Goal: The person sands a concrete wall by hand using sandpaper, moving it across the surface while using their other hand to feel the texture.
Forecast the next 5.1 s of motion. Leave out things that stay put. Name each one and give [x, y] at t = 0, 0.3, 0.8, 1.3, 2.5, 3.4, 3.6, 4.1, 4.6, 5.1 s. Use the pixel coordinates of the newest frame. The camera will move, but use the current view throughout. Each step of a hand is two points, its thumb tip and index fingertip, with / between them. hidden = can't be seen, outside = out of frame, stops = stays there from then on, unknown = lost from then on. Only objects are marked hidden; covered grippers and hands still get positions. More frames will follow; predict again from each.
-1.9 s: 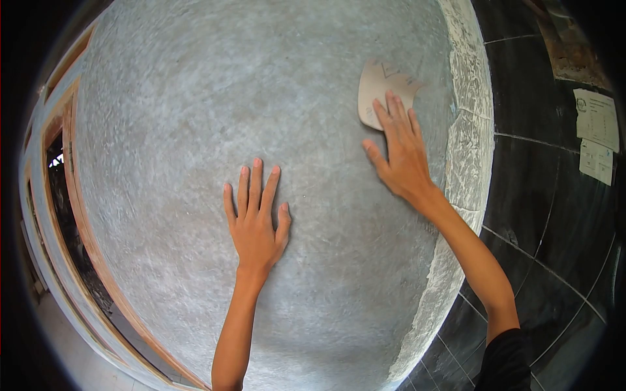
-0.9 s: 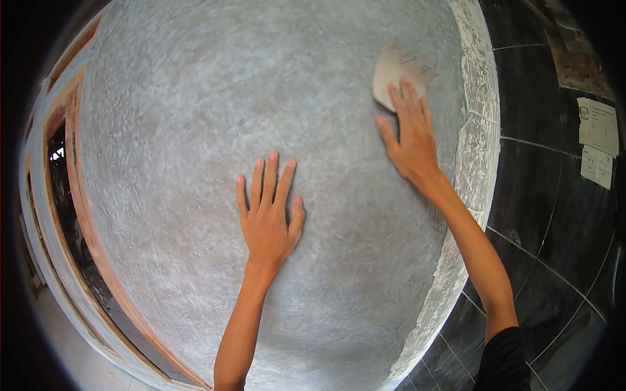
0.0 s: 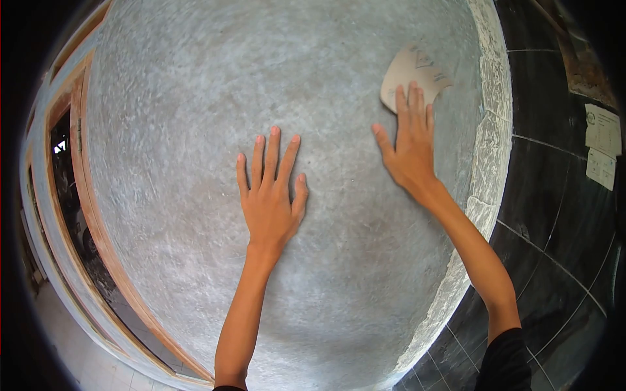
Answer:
sheet of sandpaper: [414, 78] [434, 63] [411, 68] [415, 75] [434, 150] [385, 253] [377, 246] [387, 277] [304, 299] [219, 272]
right hand: [378, 123]/[404, 86] [395, 98]/[422, 70] [368, 111]/[393, 77] [367, 112]/[395, 84] [393, 195]/[413, 164] [392, 282]/[401, 260] [404, 278]/[411, 258] [412, 286]/[409, 268] [410, 290]/[407, 273] [409, 290]/[411, 272]

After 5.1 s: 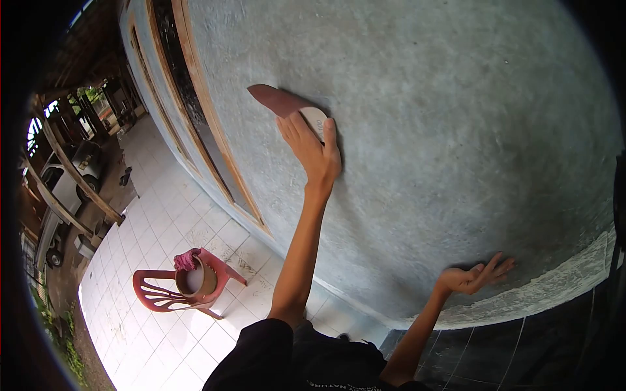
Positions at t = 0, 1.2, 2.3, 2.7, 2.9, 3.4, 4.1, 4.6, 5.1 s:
sheet of sandpaper: [291, 109] [331, 53] [368, 157] [371, 94] [390, 177] [357, 95] [303, 171] [272, 153] [256, 151]
left hand: [336, 126]/[293, 107] [374, 81]/[314, 45] [396, 175]/[347, 143] [424, 114]/[360, 72] [425, 188]/[383, 149] [401, 116]/[355, 69] [320, 172]/[292, 158] [287, 154]/[266, 147] [270, 154]/[256, 147]
right hand: [483, 268]/[501, 250] [481, 262]/[504, 254] [473, 262]/[493, 246] [469, 261]/[485, 243] [468, 261]/[484, 242] [470, 261]/[486, 241] [474, 262]/[495, 246] stops

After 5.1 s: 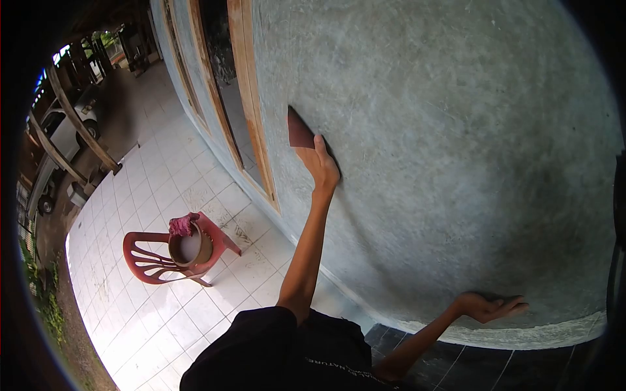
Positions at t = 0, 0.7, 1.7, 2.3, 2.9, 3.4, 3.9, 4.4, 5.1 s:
sheet of sandpaper: [300, 131] [284, 145] [287, 178] [275, 175] [274, 168] [272, 135] [288, 104] [289, 16] outside
left hand: [320, 139]/[299, 125] [298, 148]/[286, 142] [294, 176]/[288, 174] [282, 171]/[275, 169] [281, 164]/[272, 165] [283, 131]/[267, 130] [313, 105]/[280, 91] [323, 27]/outside unknown

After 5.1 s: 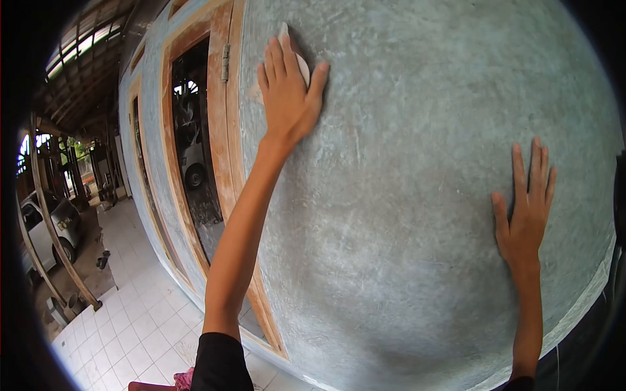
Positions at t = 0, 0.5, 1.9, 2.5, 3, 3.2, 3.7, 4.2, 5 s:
sheet of sandpaper: [287, 92] [289, 13] [359, 9] [349, 30] outside [341, 23] [348, 0] outside outside
right hand: [497, 189]/[518, 148] [495, 51]/[491, 17] [470, 40]/[469, 2] [448, 35]/outside [449, 34]/[442, 2] [449, 33]/[440, 1] [452, 29]/[443, 2] stops

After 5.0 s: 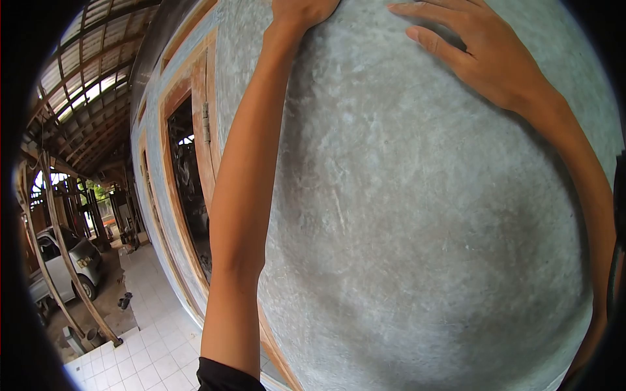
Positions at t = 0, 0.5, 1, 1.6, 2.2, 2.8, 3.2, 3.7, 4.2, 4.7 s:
sheet of sandpaper: [283, 3] outside [255, 29] [236, 47] [247, 52] [264, 79] [274, 62] [282, 67] [286, 89] [292, 95]
left hand: outside outside [285, 24]/[244, 21] [264, 46]/[234, 41] [273, 53]/[245, 48] [297, 81]/[257, 59] [314, 66]/[263, 37] [327, 72]/[271, 39] [336, 99]/[279, 53] [339, 108]/[281, 59]
right hand: [422, 31]/[407, 4] [425, 30]/[408, 5] [436, 27]/[419, 8] [440, 28]/[422, 6] [438, 30]/[423, 8] [439, 31]/[425, 9] [438, 33]/[426, 9] [440, 36]/[428, 13] stops

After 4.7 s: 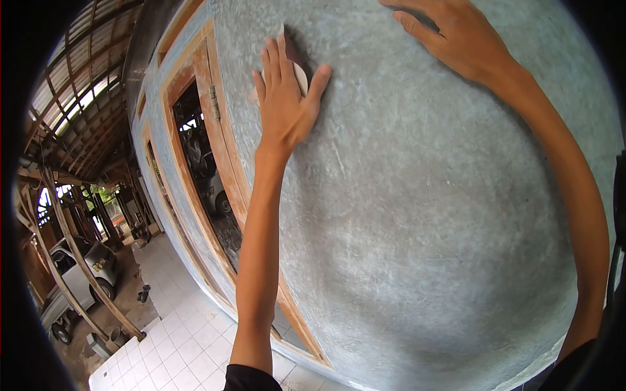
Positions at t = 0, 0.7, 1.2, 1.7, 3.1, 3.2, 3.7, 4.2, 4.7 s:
sheet of sandpaper: [291, 70] [315, 83] [334, 95] [361, 97] outside outside hidden hidden hidden
right hand: [407, 16]/outside [405, 16]/outside [405, 17]/outside [430, 2]/outside unknown

